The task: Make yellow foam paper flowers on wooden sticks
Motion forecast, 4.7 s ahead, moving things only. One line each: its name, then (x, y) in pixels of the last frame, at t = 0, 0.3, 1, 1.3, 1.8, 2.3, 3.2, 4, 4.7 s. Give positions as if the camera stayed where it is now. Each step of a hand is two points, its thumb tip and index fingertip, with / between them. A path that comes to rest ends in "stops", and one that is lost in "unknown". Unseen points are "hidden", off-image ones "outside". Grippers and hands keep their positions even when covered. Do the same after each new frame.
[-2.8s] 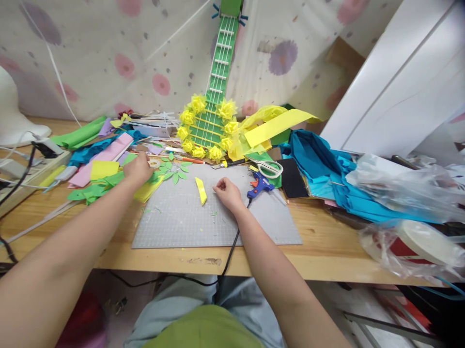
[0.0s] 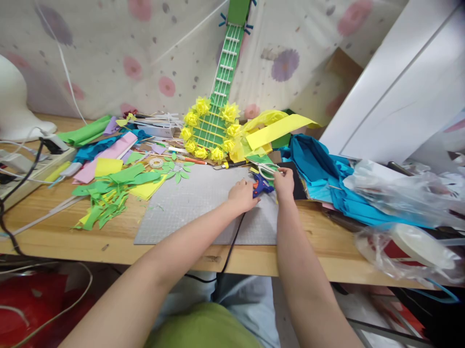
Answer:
yellow foam flower cutout: hidden hidden hidden hidden (249, 179) (235, 180) (235, 184) (247, 191) (220, 186)
blue hot glue gun: (262, 187) (262, 185) (173, 161) (134, 151) (142, 158) (146, 156) hidden (144, 160) (144, 160)
white-handled scissors: (267, 171) (267, 170) (261, 171) (257, 173) (263, 173) stops
right hand: (275, 175)/(278, 169) (267, 176)/(273, 172) (266, 178)/(271, 177) (261, 178)/(269, 174) (247, 181)/(249, 172) (233, 182)/(231, 175) (233, 187)/(231, 180) (254, 177)/(257, 177) (223, 175)/(226, 170)

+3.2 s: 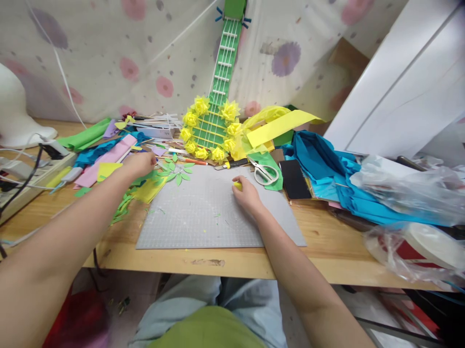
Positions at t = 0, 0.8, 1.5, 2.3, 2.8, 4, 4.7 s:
yellow foam flower cutout: (238, 185) (250, 191) (222, 187) (213, 187) (216, 190) (218, 189) (214, 188)
left hand: (158, 166)/(154, 165) (235, 179)/(239, 176) (227, 190)/(219, 178) (213, 188)/(213, 177) (213, 183)/(212, 178) (212, 187)/(214, 185) (210, 185)/(213, 182)
right hand: (235, 187)/(232, 180) (257, 176)/(260, 177) (225, 175)/(227, 170) (221, 187)/(216, 183) (222, 187)/(217, 185) (220, 185)/(216, 185) (215, 187)/(214, 183)

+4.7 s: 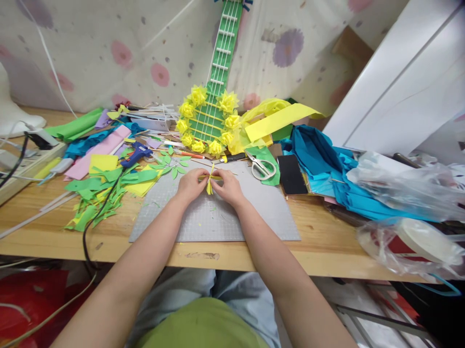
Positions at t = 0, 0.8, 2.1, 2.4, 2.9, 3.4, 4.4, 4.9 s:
left hand: (207, 179)/(209, 176) (215, 187)/(214, 175) (208, 182)/(210, 183) stops
right hand: (211, 181)/(211, 178) (217, 180)/(215, 178) (214, 183)/(214, 183) (215, 184)/(215, 184) (215, 184)/(215, 183) (214, 184)/(213, 182) (222, 181)/(219, 178) (220, 179)/(215, 177)

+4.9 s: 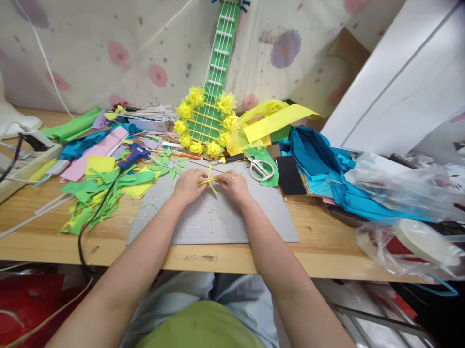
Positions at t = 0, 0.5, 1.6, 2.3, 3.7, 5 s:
yellow foam flower cutout: (210, 181) (205, 176) (203, 172) (206, 178) (206, 174) (205, 173)
thin wooden stick: (209, 168) (209, 168) (209, 168) (223, 172) (214, 186) (232, 193)
left hand: (207, 183)/(207, 178) (205, 179)/(202, 180) (198, 175)/(200, 173) (199, 174)/(199, 167) (199, 184)/(204, 178) (206, 185)/(206, 177)
right hand: (218, 181)/(214, 178) (216, 181)/(216, 177) (216, 175)/(215, 174) (232, 174)/(229, 175) (220, 185)/(212, 184) (225, 191)/(220, 186)

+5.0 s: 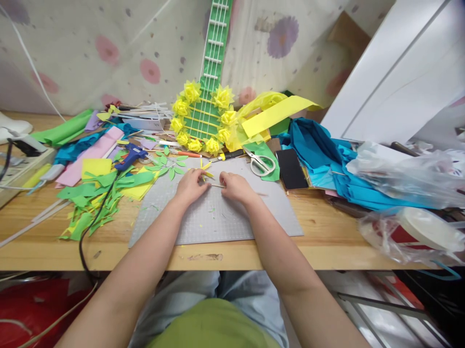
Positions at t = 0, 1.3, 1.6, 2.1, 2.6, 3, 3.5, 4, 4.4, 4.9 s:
thin wooden stick: (234, 189) (233, 182) stops
right hand: (226, 188)/(221, 183) (214, 180)/(206, 178) stops

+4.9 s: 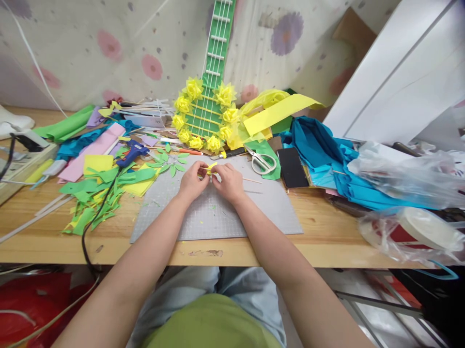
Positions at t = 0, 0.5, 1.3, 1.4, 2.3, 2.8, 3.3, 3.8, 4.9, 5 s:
yellow foam flower cutout: (211, 169) (210, 169) (210, 170) (210, 170) (211, 178) (213, 176) (214, 180) (215, 180) (212, 176) (212, 176)
thin wooden stick: (236, 178) (236, 178) (235, 177) (235, 177) (228, 180) (226, 180) (226, 179) (231, 176) (239, 181) (239, 181)
left hand: (207, 176)/(207, 168) (207, 175)/(206, 168) (207, 177)/(208, 169) (206, 177)/(208, 169) (208, 181)/(208, 180) (213, 178)/(212, 177) (212, 180)/(212, 179) (214, 179)/(209, 171) (212, 178)/(210, 176) (213, 178)/(210, 175)
right hand: (215, 176)/(211, 174) (212, 177)/(210, 174) (214, 175)/(210, 173) (214, 176)/(210, 174) (216, 182)/(211, 171) (218, 182)/(212, 171) (218, 182)/(212, 171) (221, 171)/(220, 172) (214, 177)/(219, 180) (214, 177)/(219, 181)

